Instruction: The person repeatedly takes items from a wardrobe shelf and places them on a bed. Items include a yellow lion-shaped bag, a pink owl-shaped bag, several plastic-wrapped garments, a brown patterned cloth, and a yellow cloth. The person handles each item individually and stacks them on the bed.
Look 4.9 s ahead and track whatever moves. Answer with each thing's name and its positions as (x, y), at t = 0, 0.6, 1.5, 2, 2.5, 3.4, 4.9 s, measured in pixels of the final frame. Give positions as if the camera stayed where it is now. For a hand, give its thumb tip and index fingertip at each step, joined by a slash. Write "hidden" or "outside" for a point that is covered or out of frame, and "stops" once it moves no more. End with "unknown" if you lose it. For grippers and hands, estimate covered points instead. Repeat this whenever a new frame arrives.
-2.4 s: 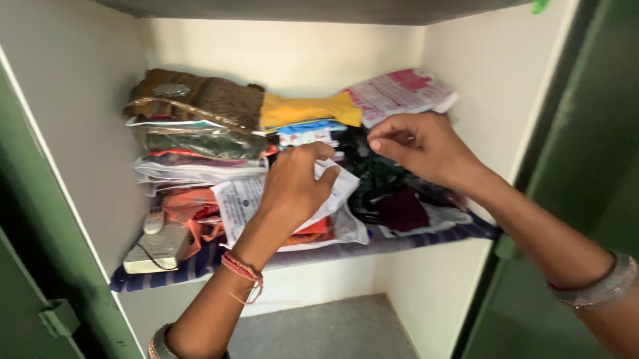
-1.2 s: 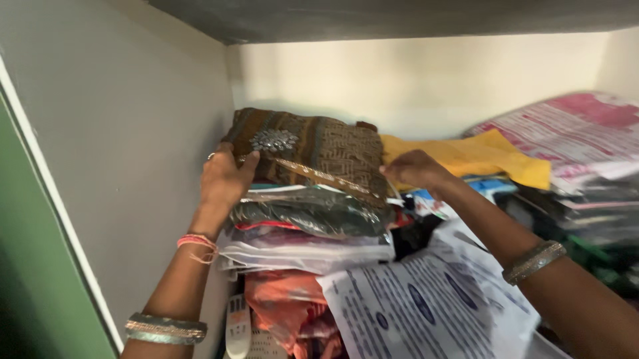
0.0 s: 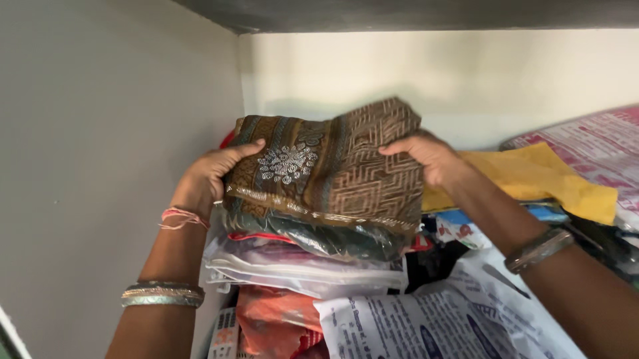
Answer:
brown patterned cloth: (324, 170) (500, 216) hidden hidden hidden hidden hidden
left hand: (264, 140)/(266, 150) (394, 185)/(401, 168) unknown
right hand: (381, 151)/(377, 142) (563, 155)/(549, 119) unknown

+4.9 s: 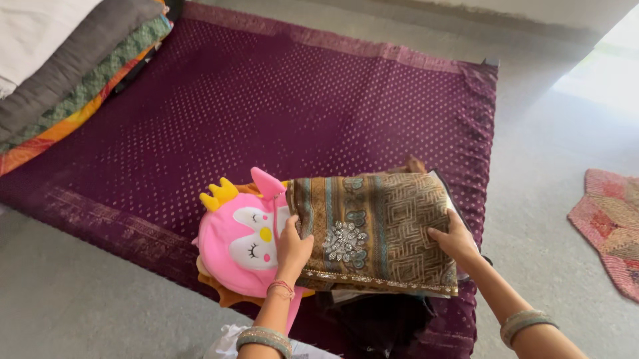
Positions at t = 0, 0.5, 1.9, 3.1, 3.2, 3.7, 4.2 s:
brown patterned cloth: (371, 231) (363, 247) hidden hidden hidden hidden hidden
right hand: (430, 231)/(449, 208) (399, 228)/(401, 214) unknown

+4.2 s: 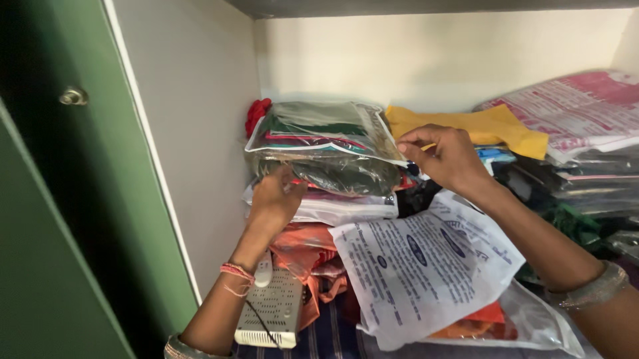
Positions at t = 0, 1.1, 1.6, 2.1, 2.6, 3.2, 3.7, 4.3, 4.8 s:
dark green garment in clear zip bag: (321, 132) (310, 118) (314, 112) (328, 121) (331, 129) (339, 129) (409, 111) (567, 170) hidden
left hand: (304, 184)/(289, 168) (264, 127)/(268, 129) (257, 107)/(274, 118) (268, 130)/(271, 132) (274, 119)/(268, 144) (298, 127)/(275, 149) (354, 117)/(344, 121) (474, 169)/(476, 162) outside
right hand: (402, 148)/(401, 142) (358, 156)/(354, 117) (361, 116)/(359, 116) (373, 134)/(378, 123) (370, 132)/(397, 137) (388, 128)/(395, 114) (480, 113)/(491, 91) outside unknown

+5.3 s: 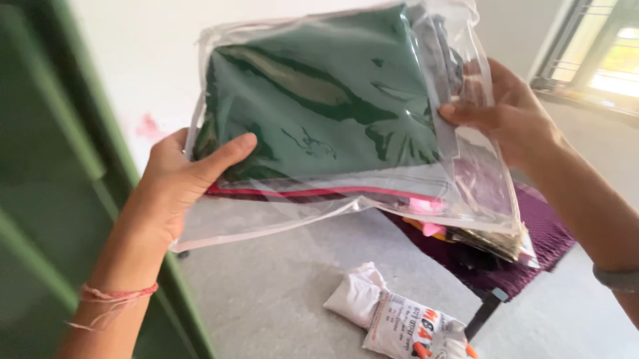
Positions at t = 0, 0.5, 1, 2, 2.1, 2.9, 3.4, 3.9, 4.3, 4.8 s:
dark green garment in clear zip bag: (334, 120) (429, 106) (478, 110) (506, 222) (505, 230) (512, 181) hidden hidden hidden hidden
left hand: (248, 143)/(237, 143) (361, 111)/(343, 116) (432, 104)/(421, 108) (481, 203)/(463, 198) (477, 213)/(460, 206) (469, 160)/(466, 155) (390, 83)/(384, 72) (225, 103)/(174, 51) unknown
right hand: (448, 114)/(453, 67) (524, 111)/(531, 77) (560, 119)/(572, 98) (550, 241)/(555, 235) (547, 243)/(554, 239) (484, 163)/(483, 157) (401, 80)/(397, 68) (282, 50)/(265, 33) (17, 35)/outside unknown

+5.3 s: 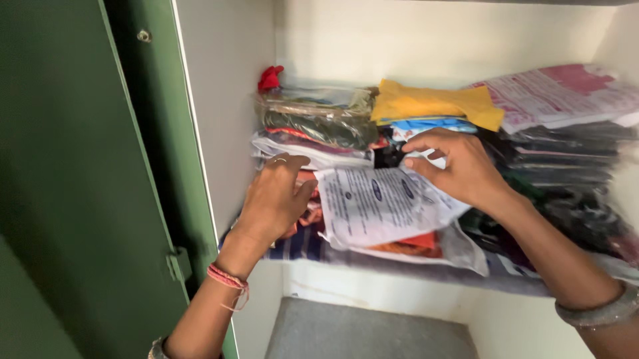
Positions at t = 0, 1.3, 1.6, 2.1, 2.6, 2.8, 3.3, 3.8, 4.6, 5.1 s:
olive green saree in plastic with picture label: (319, 99) (256, 98) (257, 92) (259, 97) (251, 94) (253, 89) (246, 107) (243, 114) (246, 113) (253, 87)
yellow cloth bag: (436, 105) (436, 105) (436, 105) (436, 105) (436, 105) (436, 105) (331, 102) (313, 111) (336, 147) (311, 148)
left hand: (312, 183)/(305, 160) (228, 127)/(221, 122) (203, 101)/(215, 114) (211, 92)/(219, 106) (230, 90)/(243, 111) (229, 77)/(240, 83) (227, 97)/(228, 100) (226, 104)/(222, 107) (229, 98)/(225, 102) (239, 66)/(233, 68)
right hand: (406, 165)/(405, 148) (297, 105)/(294, 104) (299, 77)/(297, 76) (294, 93)/(312, 99) (294, 81)/(294, 84) (292, 68)/(296, 80) (295, 92)/(312, 99) (295, 91)/(302, 87) (340, 115)/(356, 112) (291, 127)/(293, 125)

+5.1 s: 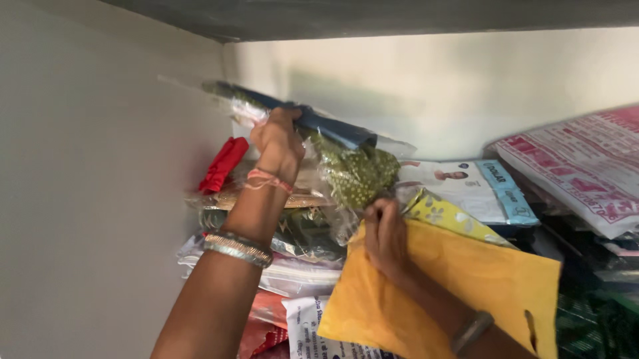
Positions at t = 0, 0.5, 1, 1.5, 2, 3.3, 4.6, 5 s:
olive green saree in plastic with picture label: (310, 140) (294, 119) (353, 139) (557, 185) outside hidden hidden hidden
yellow cloth bag: (439, 289) (435, 312) outside outside outside hidden hidden hidden
left hand: (292, 109)/(284, 112) (261, 78)/(252, 83) (316, 87)/(309, 95) (413, 115)/(406, 133) (612, 334)/(587, 298) unknown
right hand: (370, 208)/(373, 206) (371, 220)/(414, 170) (430, 176)/(443, 120) outside unknown

